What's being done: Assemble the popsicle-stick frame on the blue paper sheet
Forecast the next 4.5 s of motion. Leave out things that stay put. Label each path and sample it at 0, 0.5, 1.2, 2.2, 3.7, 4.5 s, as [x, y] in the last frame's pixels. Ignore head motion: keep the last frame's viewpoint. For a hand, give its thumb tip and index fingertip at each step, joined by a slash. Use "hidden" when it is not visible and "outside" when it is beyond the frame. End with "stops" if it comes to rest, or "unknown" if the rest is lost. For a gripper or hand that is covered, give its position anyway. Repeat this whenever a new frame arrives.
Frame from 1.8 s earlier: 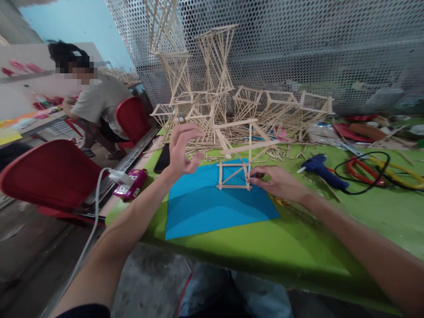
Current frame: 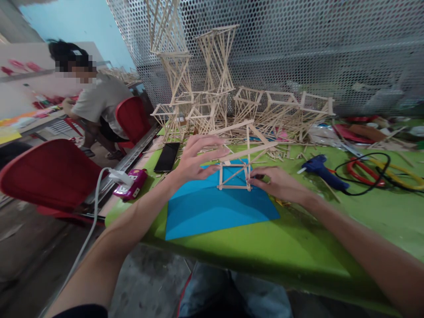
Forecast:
left hand: [219, 170]/[228, 153] [219, 168]/[228, 151] [220, 169]/[230, 151] [221, 168]/[230, 151] [225, 171]/[225, 161] [227, 187]/[228, 185]
right hand: [248, 179]/[247, 183] [258, 170]/[263, 174] [245, 190]/[232, 175] [246, 191]/[233, 173] [249, 178]/[247, 167] [242, 182]/[244, 189]

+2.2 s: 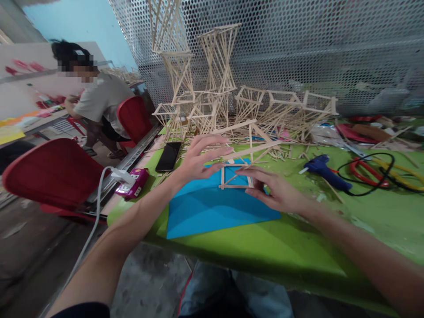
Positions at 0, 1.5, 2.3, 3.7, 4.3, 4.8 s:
twisted popsicle-stick frame: [243, 155] [245, 152] [244, 155] [244, 155] [241, 159] [236, 160]
left hand: [223, 168]/[231, 151] [227, 171]/[226, 161] [228, 186]/[229, 185] [228, 186]/[230, 186] [222, 183]/[222, 182] [221, 184]/[228, 173]
right hand: [247, 191]/[234, 173] [250, 178]/[248, 167] [243, 182]/[246, 189] [255, 178]/[256, 179] [251, 176]/[247, 177] [246, 182]/[243, 183]

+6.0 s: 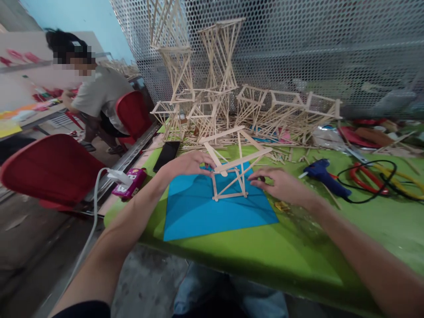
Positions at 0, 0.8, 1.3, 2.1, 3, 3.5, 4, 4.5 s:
left hand: [216, 175]/[217, 173] [215, 176]/[215, 175] [215, 175]/[215, 174] [217, 175]/[216, 172] [217, 173]/[217, 170] [218, 185]/[218, 172] stops
right hand: [250, 182]/[246, 181] [254, 180]/[250, 179] [256, 178]/[253, 178] [245, 181]/[241, 175] [244, 185]/[242, 185] [243, 190]/[244, 189] stops

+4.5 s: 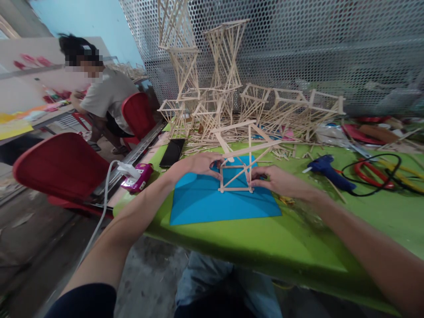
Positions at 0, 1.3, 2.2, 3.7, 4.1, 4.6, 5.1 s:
twisted popsicle-stick frame: [242, 156] [248, 136] [248, 126] [228, 139] [226, 135] [221, 138] [218, 138]
left hand: [222, 181]/[223, 168] [226, 160]/[226, 165] [222, 149]/[223, 154] [229, 157]/[230, 160] [229, 154]/[227, 158] [230, 157]/[226, 165] [227, 154]/[230, 154]
right hand: [249, 184]/[251, 186] [284, 147]/[295, 118] [273, 150]/[271, 154] [253, 186]/[244, 187] [258, 185]/[249, 185] [264, 160]/[260, 160] [254, 189]/[251, 180]

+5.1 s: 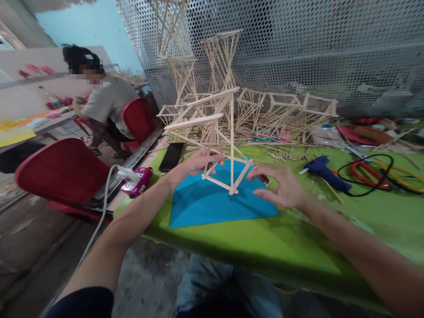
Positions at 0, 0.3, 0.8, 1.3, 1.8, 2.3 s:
twisted popsicle-stick frame: [215, 141] [213, 138] [213, 144] [202, 159] [209, 178] hidden
right hand: [251, 191]/[248, 182] [238, 191]/[236, 192] [248, 176]/[249, 187] [251, 178]/[243, 169] [247, 181]/[247, 184] [272, 160]/[269, 162]

